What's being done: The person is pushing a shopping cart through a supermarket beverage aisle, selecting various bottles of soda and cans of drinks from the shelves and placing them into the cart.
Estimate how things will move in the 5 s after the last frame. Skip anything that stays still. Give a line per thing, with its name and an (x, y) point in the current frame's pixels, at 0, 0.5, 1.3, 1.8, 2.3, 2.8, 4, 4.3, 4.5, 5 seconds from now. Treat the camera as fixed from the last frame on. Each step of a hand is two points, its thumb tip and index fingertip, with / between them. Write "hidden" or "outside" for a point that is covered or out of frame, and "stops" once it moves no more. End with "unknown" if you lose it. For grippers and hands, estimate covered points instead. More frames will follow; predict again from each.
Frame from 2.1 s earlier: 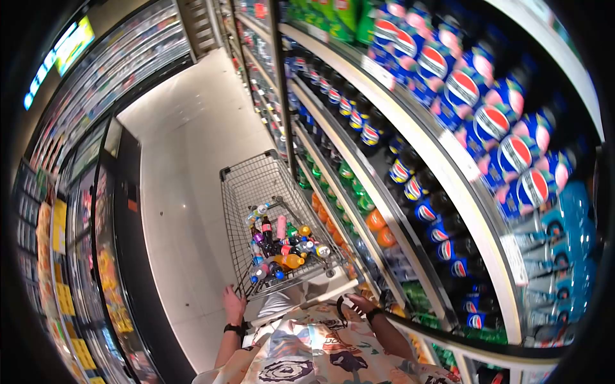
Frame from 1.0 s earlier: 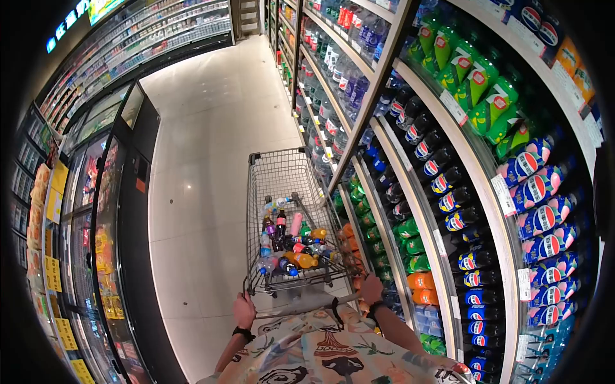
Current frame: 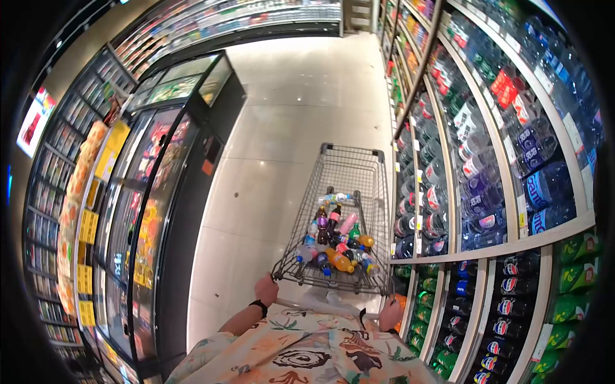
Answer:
wire shopping cart: (341, 221) (340, 158) (338, 85) (336, 58) (338, 41) (338, 29) (349, 26) hidden hidden hidden
left hand: (274, 283)/(271, 282) (275, 212)/(272, 209) (285, 107)/(283, 106) (293, 73)/(291, 73) (300, 50)/(299, 50) (304, 35)/(303, 35) (320, 21)/(319, 21) unknown
right hand: (390, 300)/(393, 303) (388, 227)/(390, 233) (373, 119)/(376, 125) (367, 80)/(369, 84) (363, 55)/(365, 58) (359, 39)/(360, 42) (414, 15)/(420, 19) (420, 18)/(425, 22) (422, 19)/(428, 23) (419, 17)/(423, 19)

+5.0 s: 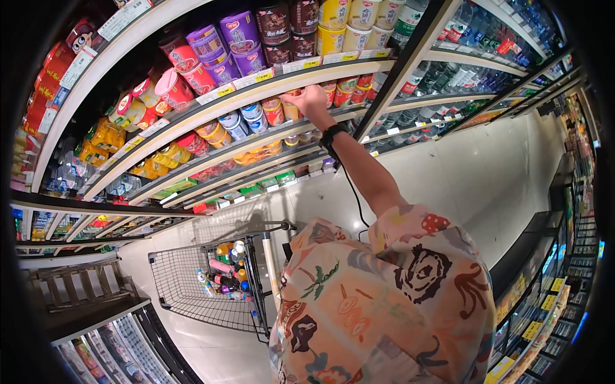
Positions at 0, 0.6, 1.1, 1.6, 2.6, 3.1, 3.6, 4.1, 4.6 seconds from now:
wire shopping cart: hidden hidden (225, 279) (231, 286) (217, 300) stops
red can with yellow lid: (292, 96) (322, 101) (303, 161) (248, 252) (222, 287) (222, 267) (225, 256) (223, 248) (219, 234)
right hand: (282, 98)/(296, 86) (290, 95)/(303, 86) (283, 175)/(291, 159) (219, 265)/(222, 273) (202, 322)/(200, 320) (215, 314)/(195, 302) (218, 303)/(200, 289) (212, 291)/(200, 282) (212, 276)/(195, 259)

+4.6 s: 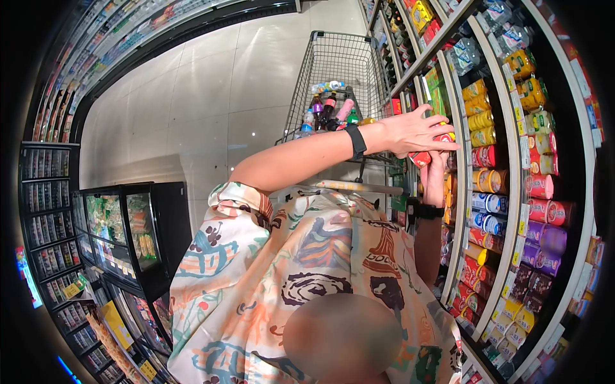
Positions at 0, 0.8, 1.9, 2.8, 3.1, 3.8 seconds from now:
red can with yellow lid: (430, 146) (423, 140) (417, 140) (413, 140) (406, 140) (311, 110)
left hand: (411, 148)/(460, 149) (417, 163)/(450, 127) (405, 160)/(434, 119) (402, 151)/(432, 141) (400, 167)/(414, 126) (322, 116)/(312, 100)
right hand: (430, 143)/(441, 128) (428, 136)/(435, 121) (415, 137)/(417, 121) (404, 142)/(418, 123) (390, 149)/(408, 131) (375, 153)/(384, 139)

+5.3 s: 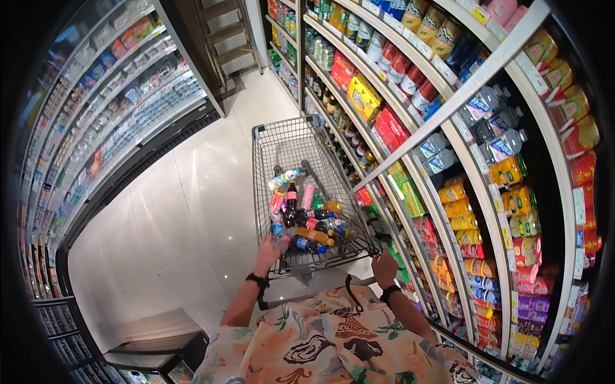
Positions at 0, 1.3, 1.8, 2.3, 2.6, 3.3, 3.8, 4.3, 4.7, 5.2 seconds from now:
wire shopping cart: (303, 197) (256, 90) (246, 67) (239, 71) (240, 69) (255, 82) (274, 98) (282, 120) (288, 142) (314, 187)
left hand: (281, 247)/(274, 238) (213, 172)/(212, 177) (200, 136)/(196, 138) (195, 130)/(192, 127) (196, 131)/(192, 124) (213, 137)/(208, 141) (236, 160)/(230, 165) (249, 190)/(246, 182) (257, 206)/(255, 199) (285, 252)/(279, 246)
right hand: (377, 257)/(383, 255) (321, 143)/(327, 142) (300, 113)/(305, 113) (288, 118)/(284, 126) (286, 123)/(284, 131) (301, 152)/(299, 162) (337, 197)/(335, 207) (362, 219)/(355, 225) (369, 262)/(364, 264) (397, 300)/(392, 296)

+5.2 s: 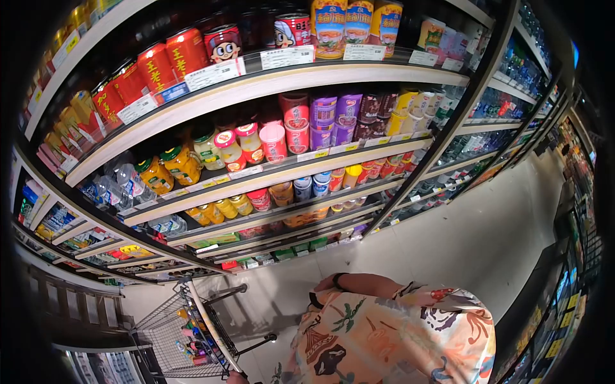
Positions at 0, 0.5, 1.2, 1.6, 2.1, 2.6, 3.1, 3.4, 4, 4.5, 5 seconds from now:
wire shopping cart: (184, 334) (232, 335) (288, 353) (317, 358) (342, 352) (357, 359) stops
dark brown can with black lid: (371, 106) (371, 106) (383, 110) (420, 138) (375, 274) (412, 323) (411, 367) (404, 355) (423, 345) (394, 350) (373, 355)
left hand: (235, 370)/(231, 371) (291, 364)/(296, 367) (357, 368)/(355, 374) (389, 367)/(380, 375) (406, 362)/(397, 372) (423, 362)/(416, 369) (421, 364)/(415, 371) (420, 364)/(413, 372) (422, 364)/(414, 372) (421, 362)/(414, 369) (423, 363)/(418, 368)
right hand: (312, 291)/(315, 289) (365, 238)/(359, 237) (396, 124)/(398, 94) (424, 156)/(454, 135) (389, 276)/(379, 278) (453, 318)/(411, 348) (453, 358)/(419, 370) (415, 363)/(396, 368) (434, 352)/(409, 359) (395, 358)/(377, 352) (379, 351)/(363, 353)

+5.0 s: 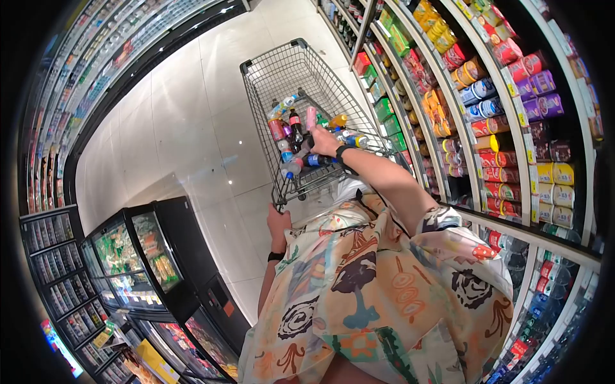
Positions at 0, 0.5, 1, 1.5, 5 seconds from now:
wire shopping cart: (307, 120) (307, 122) (308, 131) (357, 141) hidden
dark brown can with black lid: (309, 143) (301, 169) (313, 169) hidden hidden
left hand: (285, 212)/(276, 207) (288, 214)/(278, 209) (296, 214)/(282, 204) (311, 219)/(303, 213) unknown
right hand: (314, 150)/(313, 131) (307, 170)/(302, 159) (363, 139)/(366, 133) (423, 165)/(423, 169) unknown

